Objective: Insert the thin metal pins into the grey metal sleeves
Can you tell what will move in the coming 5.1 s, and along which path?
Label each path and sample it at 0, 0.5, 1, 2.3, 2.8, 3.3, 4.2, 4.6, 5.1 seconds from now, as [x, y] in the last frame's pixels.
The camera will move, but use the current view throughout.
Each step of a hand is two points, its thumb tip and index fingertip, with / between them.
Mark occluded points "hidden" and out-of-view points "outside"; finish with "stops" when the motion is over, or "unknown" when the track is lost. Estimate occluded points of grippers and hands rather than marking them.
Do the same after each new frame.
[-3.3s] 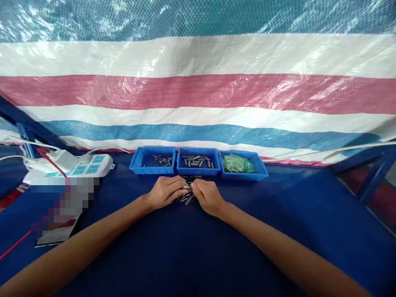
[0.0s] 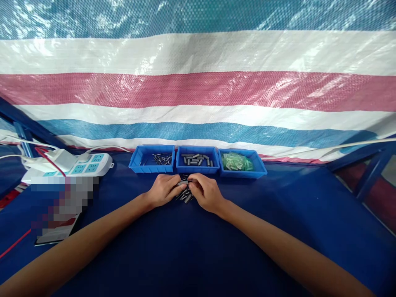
left hand: [184, 185]/[176, 190] [181, 183]/[180, 187] [186, 190]/[180, 192] [185, 187]/[185, 183] [182, 182]/[178, 188] [186, 188]/[186, 181] stops
right hand: [191, 184]/[188, 182] [191, 186]/[188, 188] [192, 184]/[196, 194] [191, 184]/[192, 191] [188, 187]/[185, 184] [195, 180]/[193, 188] [191, 183]/[191, 189] [191, 183]/[196, 194] [195, 179]/[197, 188]

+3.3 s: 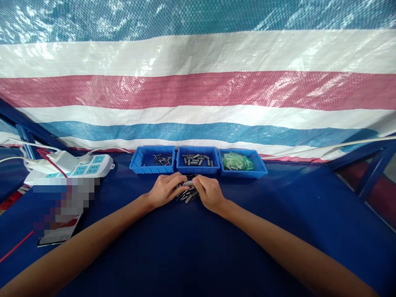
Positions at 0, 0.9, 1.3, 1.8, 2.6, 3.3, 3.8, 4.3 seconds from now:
grey metal sleeve: [188, 183] [187, 182] [187, 183] [185, 181] [188, 182] [173, 179] [178, 183] hidden
left hand: [187, 188]/[186, 181] [187, 186]/[186, 182] [187, 187]/[187, 182] [184, 183]/[185, 180] [187, 187]/[187, 181] [171, 181]/[175, 183] [180, 182]/[185, 178] [179, 184]/[184, 178]
right hand: [195, 180]/[193, 188] [192, 183]/[192, 188] [191, 183]/[196, 194] [195, 179]/[198, 188] [193, 182]/[195, 191] [193, 182]/[194, 192] [193, 182]/[193, 192] [190, 186]/[184, 179]

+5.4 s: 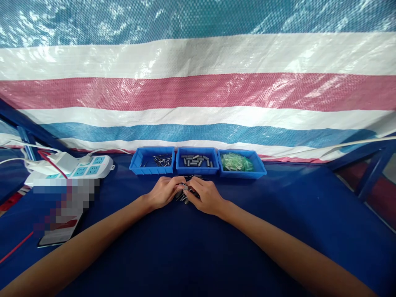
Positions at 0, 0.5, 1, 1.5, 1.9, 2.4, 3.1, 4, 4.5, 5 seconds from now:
grey metal sleeve: [184, 186] [185, 185] [188, 181] [187, 181] [188, 180] [190, 177] [188, 181] stops
left hand: [182, 187]/[184, 183] [181, 184]/[182, 179] [180, 183]/[187, 175] [181, 183]/[185, 172] [180, 181]/[179, 170] [181, 181]/[179, 170] [184, 183]/[187, 177] stops
right hand: [186, 191]/[188, 191] [187, 188]/[189, 192] [190, 185]/[190, 188] [189, 185]/[194, 192] [190, 184]/[193, 191] [192, 181]/[195, 189] [190, 185]/[193, 192] [195, 181]/[191, 186] [194, 184]/[189, 178] [193, 185]/[189, 178]

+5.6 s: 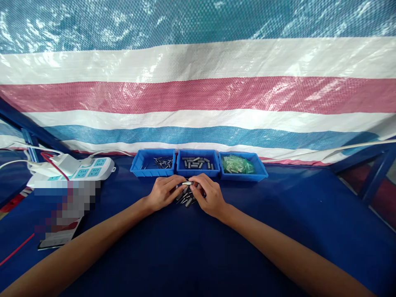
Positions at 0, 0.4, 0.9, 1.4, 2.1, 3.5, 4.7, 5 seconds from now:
left hand: [184, 187]/[187, 182] [183, 187]/[185, 182] [184, 187]/[184, 181] [181, 184]/[184, 177] [178, 186]/[182, 186] [180, 187]/[175, 196] [180, 186]/[172, 197] [170, 180]/[168, 191]
right hand: [192, 187]/[189, 181] [192, 188]/[188, 182] [191, 186]/[187, 182] [191, 186]/[189, 190] [188, 190]/[185, 185] [186, 195]/[186, 195] [203, 174]/[202, 186] [192, 188]/[196, 197]

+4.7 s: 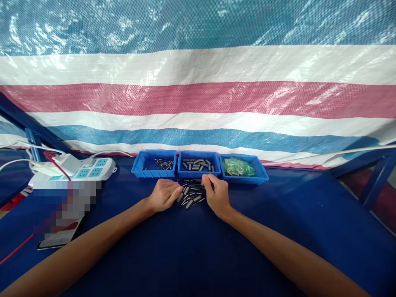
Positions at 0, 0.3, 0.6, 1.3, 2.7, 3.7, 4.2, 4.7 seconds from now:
left hand: [181, 188]/[173, 199] [172, 181]/[169, 193] [172, 180]/[170, 191] [173, 181]/[171, 191] [188, 191]/[187, 183] [185, 189]/[184, 189] [183, 187]/[182, 191] [184, 188]/[187, 185]
right hand: [205, 176]/[203, 188] [193, 190]/[197, 199] [188, 202]/[191, 199] [187, 208]/[189, 201] [198, 183]/[192, 185] [195, 187]/[195, 196] [193, 189]/[191, 195] [192, 189]/[191, 195]

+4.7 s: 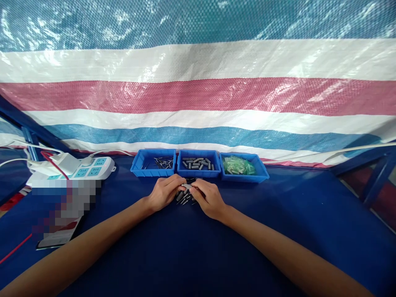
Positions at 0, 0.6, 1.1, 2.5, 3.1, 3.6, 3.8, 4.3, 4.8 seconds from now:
grey metal sleeve: [187, 186] [187, 186] [186, 185] [184, 179] [183, 180] [179, 177] [179, 178] [184, 190] [188, 187]
left hand: [183, 187]/[187, 183] [186, 192]/[186, 187] [185, 188]/[186, 183] [181, 183]/[184, 177] [182, 183]/[184, 178] [175, 179]/[183, 173] [174, 180]/[182, 174] [180, 188]/[185, 186] [187, 191]/[188, 184]
right hand: [192, 188]/[191, 194] [194, 185]/[194, 196] [191, 188]/[187, 185] [193, 186]/[193, 193] [195, 188]/[188, 179] [194, 189]/[185, 186] [194, 188]/[186, 181] [186, 194]/[184, 189] [195, 186]/[191, 192]

